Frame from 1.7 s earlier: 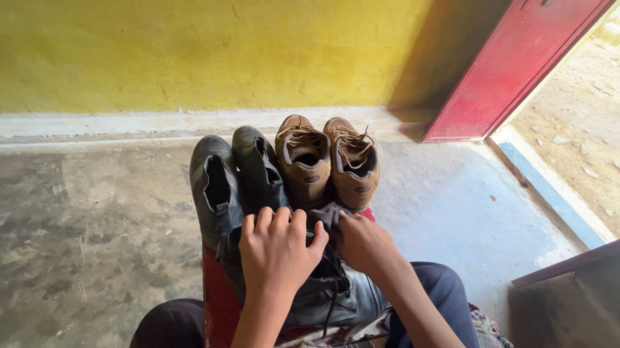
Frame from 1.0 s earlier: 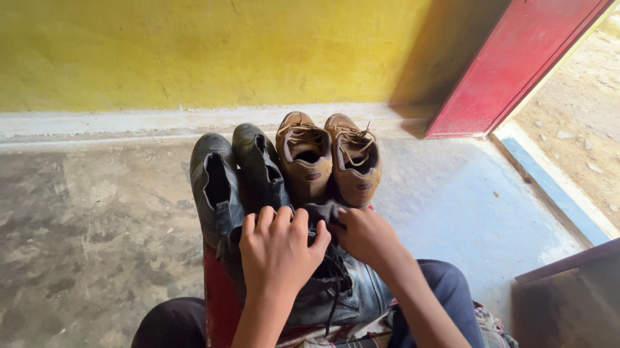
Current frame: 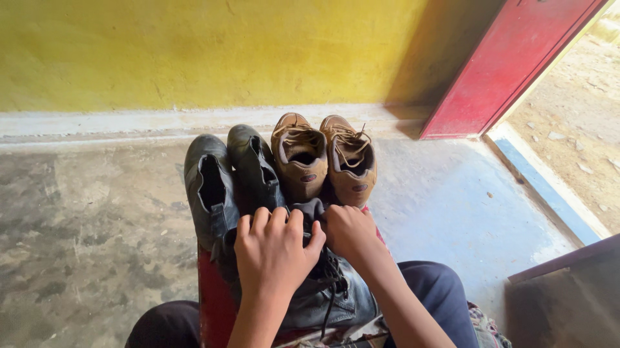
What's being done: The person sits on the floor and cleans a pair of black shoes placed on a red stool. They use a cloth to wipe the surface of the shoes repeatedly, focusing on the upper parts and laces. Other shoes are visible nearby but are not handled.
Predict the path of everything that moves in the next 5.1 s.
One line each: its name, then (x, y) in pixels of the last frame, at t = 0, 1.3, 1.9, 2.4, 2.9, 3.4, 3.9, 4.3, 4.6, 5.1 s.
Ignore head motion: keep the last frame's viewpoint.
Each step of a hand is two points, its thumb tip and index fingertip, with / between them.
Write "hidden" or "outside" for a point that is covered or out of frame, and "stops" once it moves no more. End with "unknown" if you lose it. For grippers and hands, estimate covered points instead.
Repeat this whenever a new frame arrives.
dark cloth: (312, 213) (317, 216) (324, 220) (325, 222) (316, 215) (335, 215) (330, 221) (339, 215) (331, 223) (344, 210)
right hand: (323, 226)/(333, 226) (333, 239)/(333, 225) (344, 253)/(337, 243) (349, 261)/(338, 249) (328, 237)/(329, 226) (356, 221)/(356, 209) (340, 226)/(337, 209) (348, 217)/(346, 193) (327, 231)/(327, 204) (349, 213)/(349, 191)

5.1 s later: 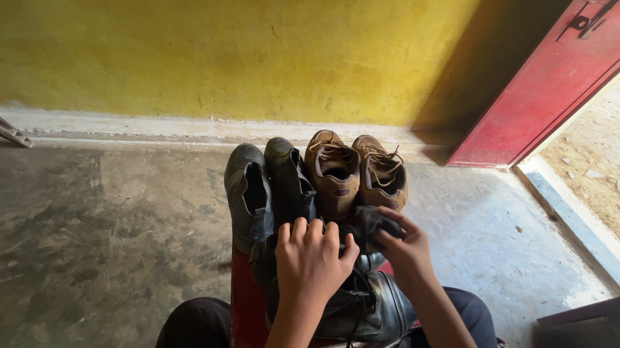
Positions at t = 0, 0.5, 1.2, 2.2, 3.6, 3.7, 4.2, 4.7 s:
dark cloth: (373, 227) (358, 240) (355, 229) (362, 245) (360, 242) (365, 246) (357, 241) (346, 225)
right hand: (378, 231)/(380, 209) (366, 257)/(359, 224) (356, 235)/(356, 216) (379, 263)/(366, 239) (360, 254)/(366, 236) (363, 256)/(370, 236) (357, 252)/(360, 232) (345, 227)/(353, 219)

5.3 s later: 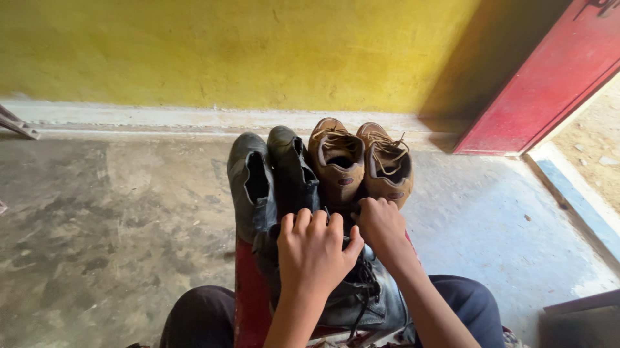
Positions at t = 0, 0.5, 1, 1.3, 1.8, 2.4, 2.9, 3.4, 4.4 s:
dark cloth: (352, 213) (367, 233) (373, 237) (358, 222) (382, 240) (381, 235) (355, 213) (365, 230) (354, 220)
right hand: (354, 215)/(361, 208) (379, 244)/(368, 220) (382, 246)/(376, 224) (363, 231)/(363, 214) (379, 248)/(379, 231) (374, 238)/(378, 224) (357, 218)/(360, 207) (370, 241)/(368, 220) (358, 220)/(363, 213)

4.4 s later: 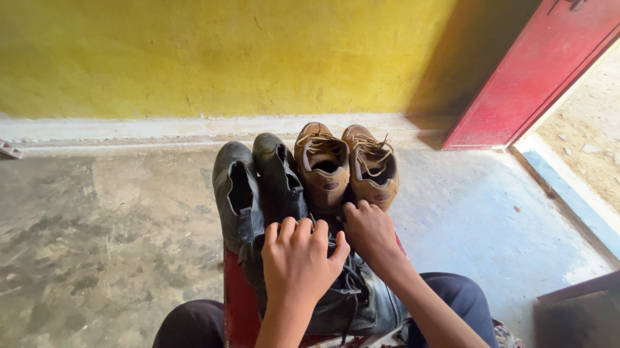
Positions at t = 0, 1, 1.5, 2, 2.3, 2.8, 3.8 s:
dark cloth: (343, 222) (353, 235) (340, 217) (349, 232) (351, 232) (351, 235) (343, 231)
brown lace-up shoe: (323, 165) (323, 165) (318, 163) (310, 153) (303, 143) stops
right hand: (347, 222)/(352, 215) (349, 227)/(367, 241) (337, 208)/(356, 223) (344, 219)/(361, 233) (346, 220)/(364, 234) (346, 231)/(365, 238) (349, 241)/(341, 218)

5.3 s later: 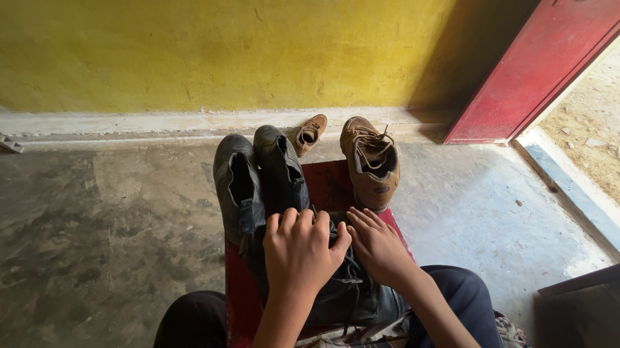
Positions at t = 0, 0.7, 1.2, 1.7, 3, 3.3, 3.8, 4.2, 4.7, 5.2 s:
dark cloth: (349, 232) (349, 232) (355, 236) (362, 217) (362, 244) (340, 224) (347, 228) (374, 283) (360, 250) (382, 277)
right hand: (351, 233)/(350, 212) (347, 230)/(343, 211) (351, 237)/(341, 219) (359, 202)/(371, 180) (364, 250)/(361, 218) (336, 226)/(326, 209) (343, 226)/(337, 211) (377, 270)/(379, 248) (357, 226)/(350, 215) (379, 275)/(377, 249)

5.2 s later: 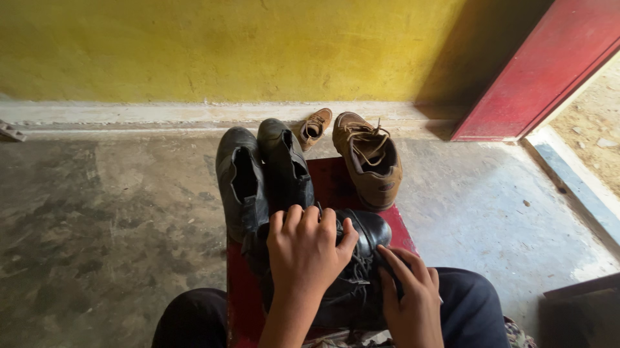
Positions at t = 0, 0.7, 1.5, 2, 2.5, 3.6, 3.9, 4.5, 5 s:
dark cloth: (386, 276) (370, 239) (352, 221) (367, 233) (354, 220) (357, 228) (348, 224) (341, 221) (362, 234)
right hand: (383, 273)/(381, 246) (369, 241)/(361, 225) (345, 223)/(340, 211) (355, 235)/(353, 223) (348, 223)/(340, 209) (351, 240)/(339, 214) (344, 228)/(331, 198) (334, 227)/(326, 216) (353, 236)/(340, 219)

